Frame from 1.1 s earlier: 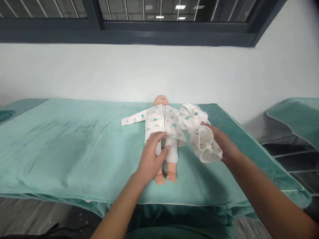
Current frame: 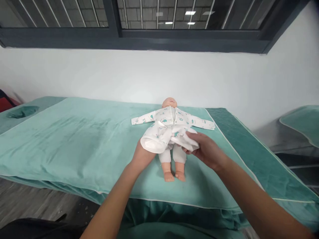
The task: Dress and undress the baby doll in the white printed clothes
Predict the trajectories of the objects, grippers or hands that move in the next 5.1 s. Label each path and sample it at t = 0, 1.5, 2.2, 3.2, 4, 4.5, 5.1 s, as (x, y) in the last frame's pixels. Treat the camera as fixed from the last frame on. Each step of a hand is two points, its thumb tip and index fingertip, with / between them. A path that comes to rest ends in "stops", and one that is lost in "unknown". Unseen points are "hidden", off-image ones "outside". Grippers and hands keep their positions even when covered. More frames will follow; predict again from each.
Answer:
white printed baby pants: (167, 138) hidden (186, 147) (187, 148) (186, 179) (189, 205) (185, 190)
left hand: (164, 142)/(161, 130) (207, 118)/(192, 114) (188, 108)/(185, 110) (183, 126)/(185, 120) (186, 160)/(184, 158) (183, 179)/(186, 172) (189, 173)/(187, 170)
right hand: (187, 132)/(182, 136) (236, 82)/(228, 99) (192, 120)/(181, 127) (195, 112)/(177, 115) (193, 162)/(181, 157) (192, 184)/(184, 177) (192, 173)/(190, 172)

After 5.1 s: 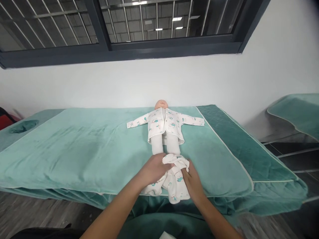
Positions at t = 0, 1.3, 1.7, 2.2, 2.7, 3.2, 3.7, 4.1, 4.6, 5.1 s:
white printed baby pants: (172, 179) (166, 150) (162, 154) (159, 152) (159, 152) (163, 151) (164, 151) (167, 156) (170, 168) (166, 170)
left hand: (175, 164)/(175, 163) (168, 133)/(165, 135) (163, 130)/(160, 133) (160, 134)/(161, 133) (162, 137)/(163, 136) (164, 139)/(165, 141) (161, 134)/(164, 135) (161, 146)/(164, 148) (165, 169)/(166, 163) (150, 170)/(152, 172)
right hand: (181, 166)/(180, 165) (180, 138)/(180, 138) (160, 139)/(162, 136) (159, 136)/(159, 135) (160, 131)/(157, 131) (160, 136)/(156, 134) (161, 139)/(157, 137) (158, 145)/(157, 143) (163, 155)/(163, 156) (159, 165)/(164, 160)

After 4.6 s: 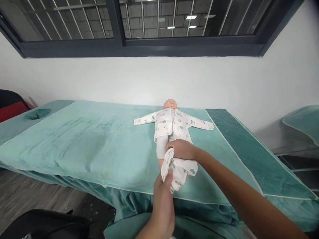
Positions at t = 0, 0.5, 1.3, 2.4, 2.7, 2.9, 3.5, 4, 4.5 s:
white printed baby pants: (177, 169) (173, 170) (168, 163) (167, 155) (169, 155) stops
white printed baby shirt: (173, 124) (173, 124) (173, 124) (173, 124) (173, 124) (173, 124) (172, 116) (171, 123) (172, 123)
left hand: (174, 169)/(173, 163) (156, 169)/(158, 170) (153, 146)/(156, 145) (155, 149)/(155, 155) (155, 147)/(155, 152) (154, 144)/(154, 147) (167, 131)/(168, 128) (137, 126)/(137, 129) (137, 132)/(137, 131)
right hand: (170, 155)/(170, 156) (165, 164)/(170, 160) (168, 157)/(165, 151) (170, 144)/(170, 143) (169, 142)/(171, 138) (177, 133)/(180, 131) (176, 130)/(176, 133) (210, 135)/(212, 133) (209, 141)/(208, 137)

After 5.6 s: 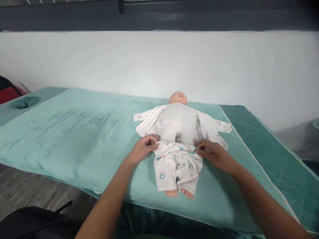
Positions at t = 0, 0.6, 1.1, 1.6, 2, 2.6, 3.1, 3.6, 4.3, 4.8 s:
white printed baby pants: (177, 165) (176, 149) (175, 151) (175, 151) (176, 150) (178, 149) (177, 149) (178, 150) (178, 149) (176, 146)
left hand: (160, 146)/(156, 146) (159, 116)/(156, 118) (162, 119)/(160, 122) (164, 124)/(163, 119) (169, 125)/(170, 122) (168, 122)/(169, 117) (171, 123)/(170, 115) (164, 118)/(165, 116) (168, 115)/(165, 116) (167, 109)/(163, 111)
right hand: (196, 150)/(198, 152) (200, 121)/(201, 124) (193, 129)/(194, 132) (192, 126)/(194, 124) (188, 127)/(189, 123) (189, 126)/(188, 118) (190, 125)/(187, 121) (196, 121)/(196, 120) (188, 118)/(191, 120) (185, 108)/(187, 111)

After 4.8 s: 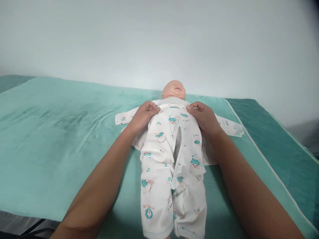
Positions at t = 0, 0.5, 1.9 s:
left hand: (161, 109)/(156, 111) (155, 108)/(151, 111) (155, 132)/(163, 123)
right hand: (187, 108)/(189, 111) (200, 112)/(199, 115) (192, 124)/(188, 123)

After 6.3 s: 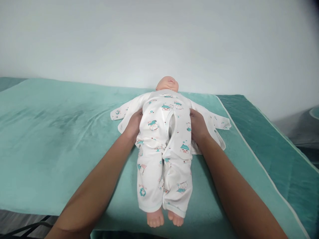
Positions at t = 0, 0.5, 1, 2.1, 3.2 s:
white printed baby pants: (165, 151) (164, 153) (163, 153) (162, 149) (164, 145)
left hand: (150, 115)/(153, 113) (146, 112)/(148, 108) (146, 108)/(148, 106) (154, 95)/(151, 98) (154, 102)/(160, 99)

